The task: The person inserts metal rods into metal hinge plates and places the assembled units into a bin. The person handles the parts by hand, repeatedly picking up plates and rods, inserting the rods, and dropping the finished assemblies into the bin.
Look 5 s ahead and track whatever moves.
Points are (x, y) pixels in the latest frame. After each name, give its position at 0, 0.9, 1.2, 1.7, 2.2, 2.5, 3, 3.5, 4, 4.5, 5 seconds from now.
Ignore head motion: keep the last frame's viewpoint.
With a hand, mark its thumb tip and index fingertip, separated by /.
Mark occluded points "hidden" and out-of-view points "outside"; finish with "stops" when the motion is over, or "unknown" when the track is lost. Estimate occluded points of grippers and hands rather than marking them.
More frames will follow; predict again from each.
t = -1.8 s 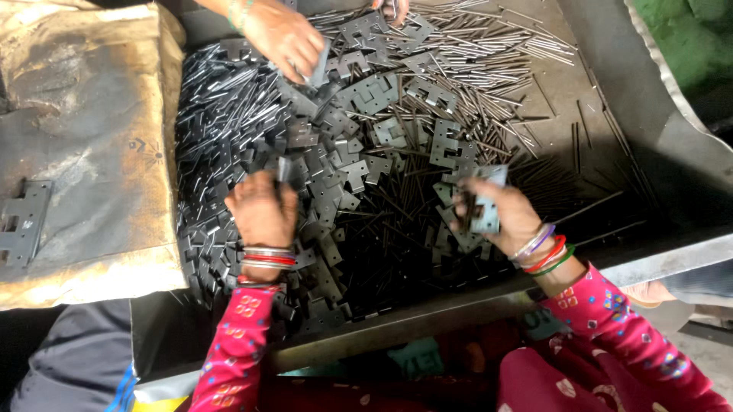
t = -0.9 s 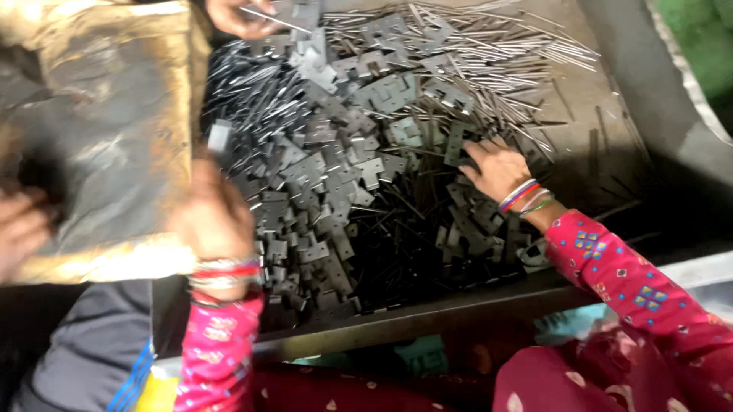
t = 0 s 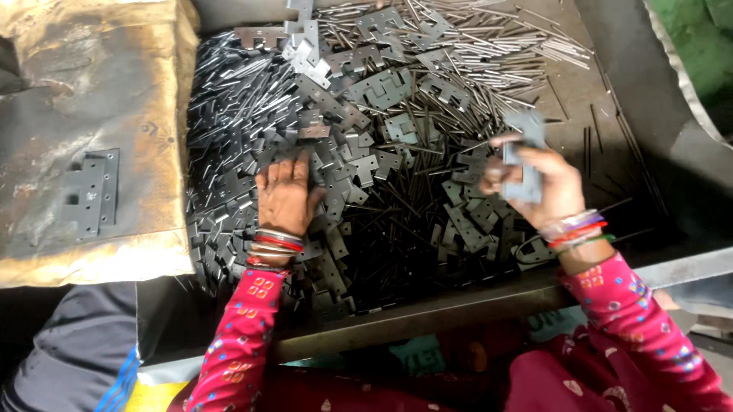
notched metal hinge plate: (523, 156) (418, 226) (416, 218) (416, 216) (321, 169) (103, 160) (95, 186) (95, 186) hidden hidden hidden
tabbed metal hinge plate: hidden (337, 188) (339, 195) (410, 219) (314, 176) (97, 168) (77, 195) (77, 195) hidden hidden hidden
notched metal hinge plate: hidden hidden hidden hidden (461, 161) (472, 168) (530, 162) (403, 209) (494, 188) (270, 150) (110, 185)
tabbed metal hinge plate: hidden hidden hidden hidden hidden hidden hidden (321, 181) (324, 172) (265, 155) (93, 192)
notched metal hinge plate: hidden hidden hidden hidden hidden hidden hidden hidden hidden (463, 186) (449, 190)
left hand: (323, 186)/(304, 150) (324, 180)/(327, 170) (329, 189)/(330, 182) (418, 245)/(399, 203) (316, 213)/(316, 200) (100, 188)/(80, 165) (315, 183)/(297, 158) (298, 176)/(298, 162) (318, 195)/(324, 164) (262, 210)/(260, 194) (262, 186)/(244, 163)
right hand: (525, 155)/(493, 141) (427, 241)/(418, 227) (413, 235)/(413, 225) (405, 211)/(399, 202) (469, 175)/(474, 169) (501, 161)/(495, 155) (535, 162)/(517, 150) (415, 215)/(420, 208) (485, 169)/(474, 167) (445, 213)/(456, 193) (456, 208)/(460, 185)

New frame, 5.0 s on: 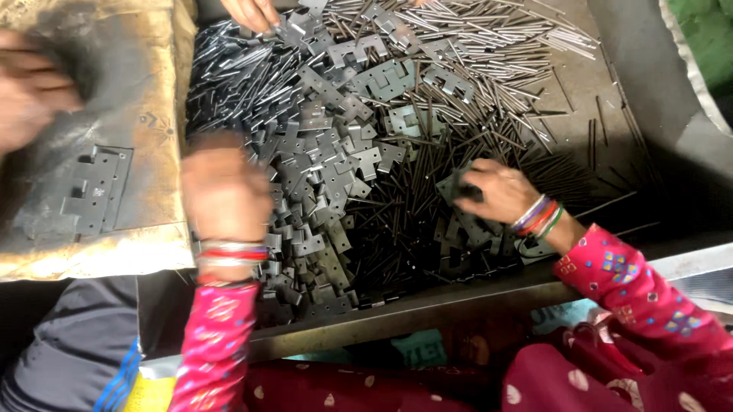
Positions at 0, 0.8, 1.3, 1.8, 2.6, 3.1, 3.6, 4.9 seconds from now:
notched metal hinge plate: (456, 185) (399, 225) (437, 206) (139, 125) (107, 186) (107, 186) (107, 186) hidden
tabbed metal hinge plate: hidden (344, 182) (397, 202) (137, 133) (89, 195) (89, 195) (89, 195) hidden
notched metal hinge plate: hidden hidden hidden (457, 188) (550, 147) (442, 181) (454, 203) (105, 180)
tabbed metal hinge plate: hidden hidden hidden hidden hidden (339, 201) (391, 201) (88, 192)
left hand: (266, 180)/(248, 156) (319, 176)/(327, 176) (398, 213)/(390, 189) (142, 164)/(143, 159) (293, 205)/(291, 181) (313, 182)/(305, 173) (394, 209)/(390, 193) (305, 184)/(297, 169)
right hand: (462, 204)/(467, 180) (408, 223)/(398, 214) (433, 193)/(422, 188) (452, 205)/(454, 186) (523, 154)/(501, 147) (444, 192)/(444, 181) (440, 196)/(424, 197) (466, 199)/(467, 185)

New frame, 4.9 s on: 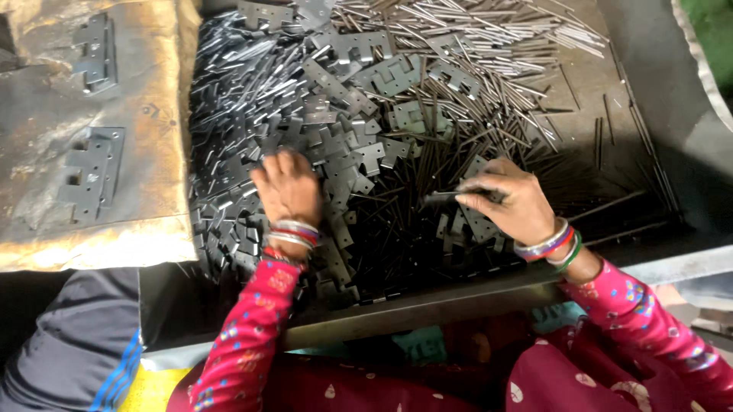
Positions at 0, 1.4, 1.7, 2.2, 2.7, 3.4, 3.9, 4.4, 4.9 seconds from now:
notched metal hinge plate: (458, 196) (466, 197) (396, 213) (39, 138) (56, 186) hidden hidden hidden hidden
tabbed metal hinge plate: hidden (390, 222) (381, 212) (34, 143) (42, 199) hidden hidden hidden hidden
notched metal hinge plate: hidden hidden hidden (465, 197) (443, 211) (430, 173) (482, 157) (404, 211) (88, 156)
tabbed metal hinge plate: hidden hidden hidden hidden hidden (345, 184) (317, 174) (394, 211) (79, 161)
left hand: (304, 181)/(296, 166) (391, 210)/(378, 199) (376, 225)/(376, 202) (50, 179)/(37, 162) (257, 184)/(253, 176) (314, 167)/(314, 168) (309, 167)/(313, 165) (392, 226)/(387, 200) (92, 178)/(73, 158)
right hand: (465, 199)/(467, 184) (450, 190)/(437, 192) (402, 232)/(403, 206) (460, 213)/(483, 203) (457, 206)/(458, 213) (420, 188)/(419, 183) (456, 169)/(451, 165) (409, 228)/(405, 206) (455, 236)/(471, 213)

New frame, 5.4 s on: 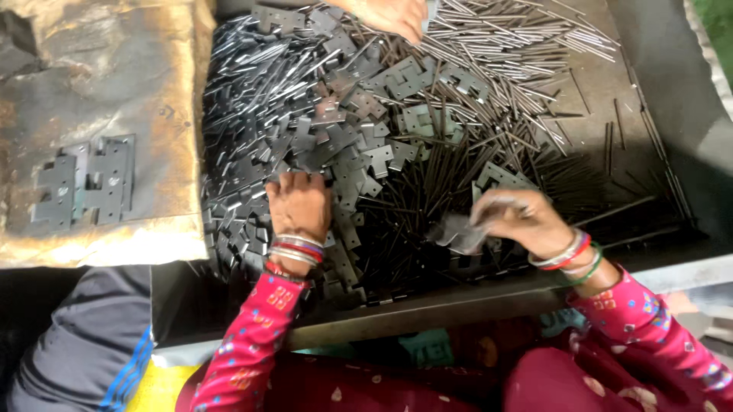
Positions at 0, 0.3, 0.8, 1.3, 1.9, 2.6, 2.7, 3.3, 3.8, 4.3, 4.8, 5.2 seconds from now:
notched metal hinge plate: (460, 232) (572, 156) (406, 216) (518, 155) (333, 137) (133, 166) (133, 166) (133, 166) (133, 166) (133, 166) hidden hidden
tabbed metal hinge plate: hidden hidden hidden (347, 150) (328, 141) (114, 172) (114, 172) (114, 172) (114, 172) (114, 172) hidden hidden
notched metal hinge plate: hidden hidden hidden hidden hidden (455, 197) (471, 206) (427, 209) (524, 166) (401, 200) (128, 123) (99, 190)
tabbed metal hinge plate: hidden hidden hidden hidden hidden hidden hidden (387, 178) (312, 158) (396, 204) (123, 131) (76, 200)
left hand: (332, 190)/(312, 182) (313, 174)/(305, 164) (339, 175)/(325, 143) (332, 155)/(338, 146) (306, 182)/(303, 158) (337, 181)/(321, 161) (368, 192)/(351, 161) (352, 172)/(366, 168) (311, 158)/(315, 142) (389, 217)/(385, 187) (131, 164)/(116, 142) (271, 172)/(256, 167)
right hand: (485, 221)/(478, 214) (549, 169)/(542, 147) (419, 223)/(414, 210) (490, 150)/(481, 152) (470, 199)/(486, 175) (472, 207)/(474, 192) (480, 200)/(473, 185) (440, 208)/(436, 199) (509, 150)/(499, 152) (441, 228)/(449, 211) (480, 213)/(487, 194) (461, 215)/(466, 192)

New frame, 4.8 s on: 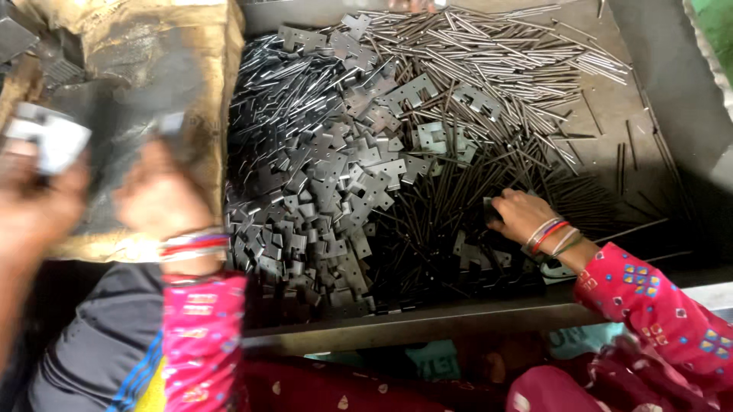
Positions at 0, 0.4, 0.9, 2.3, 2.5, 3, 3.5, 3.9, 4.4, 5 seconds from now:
notched metal hinge plate: (171, 125) (139, 184) hidden hidden hidden hidden hidden hidden hidden hidden
tabbed metal hinge plate: (166, 132) (119, 192) hidden hidden hidden hidden hidden hidden hidden hidden
notched metal hinge plate: hidden (477, 214) (478, 204) (462, 207) (500, 180) (520, 171) (433, 222) (250, 123) (151, 170) hidden
tabbed metal hinge plate: hidden hidden hidden (354, 188) (353, 189) (369, 193) (423, 231) (246, 130) (138, 177) hidden
notched metal hinge plate: hidden hidden hidden hidden hidden hidden hidden (465, 241) (462, 238) (554, 176)
left hand: (169, 162)/(158, 142) (293, 176)/(280, 171) (362, 189)/(343, 161) (338, 175)/(343, 175) (344, 180)/(346, 180) (362, 191)/(364, 186) (428, 242)/(418, 208) (244, 174)/(241, 161) (299, 177)/(289, 175) (378, 218)/(366, 206)
right hand: (491, 227)/(498, 208) (472, 226)/(478, 204) (647, 219)/(634, 204) (461, 220)/(465, 202) (477, 197)/(481, 187) (501, 190)/(500, 183) (431, 214)/(419, 215) (458, 268)/(457, 245) (459, 276)/(462, 262) (529, 196)/(512, 181)

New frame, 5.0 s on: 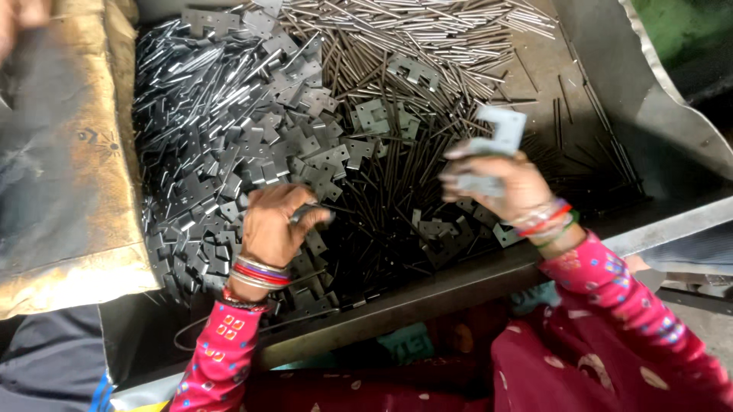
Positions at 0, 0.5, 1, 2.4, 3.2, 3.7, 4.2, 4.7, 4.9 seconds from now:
notched metal hinge plate: (493, 150) (404, 198) (398, 203) (34, 202) stops
tabbed metal hinge plate: (309, 213) (317, 208) (377, 214) (14, 214) stops
notched metal hinge plate: hidden hidden hidden (418, 186) (441, 199) (266, 158) outside outside outside
tabbed metal hinge plate: hidden hidden hidden (309, 199) (336, 218) (260, 166) outside outside outside
notched metal hinge plate: hidden hidden hidden hidden hidden (483, 194) (483, 194) (449, 178) (523, 168)
left hand: (324, 214)/(309, 203) (300, 192)/(299, 183) (385, 224)/(370, 197) (316, 202)/(305, 186) (327, 193)/(329, 194) (243, 201)/(243, 180) outside (324, 204)/(313, 190) (323, 204)/(321, 185)
right hand: (473, 170)/(455, 155) (406, 212)/(406, 197) (398, 207)/(385, 203) (404, 207)/(402, 205) (428, 194)/(413, 191) (414, 252)/(409, 229) (423, 256)/(419, 238) (483, 195)/(470, 167) (506, 170)/(484, 163)

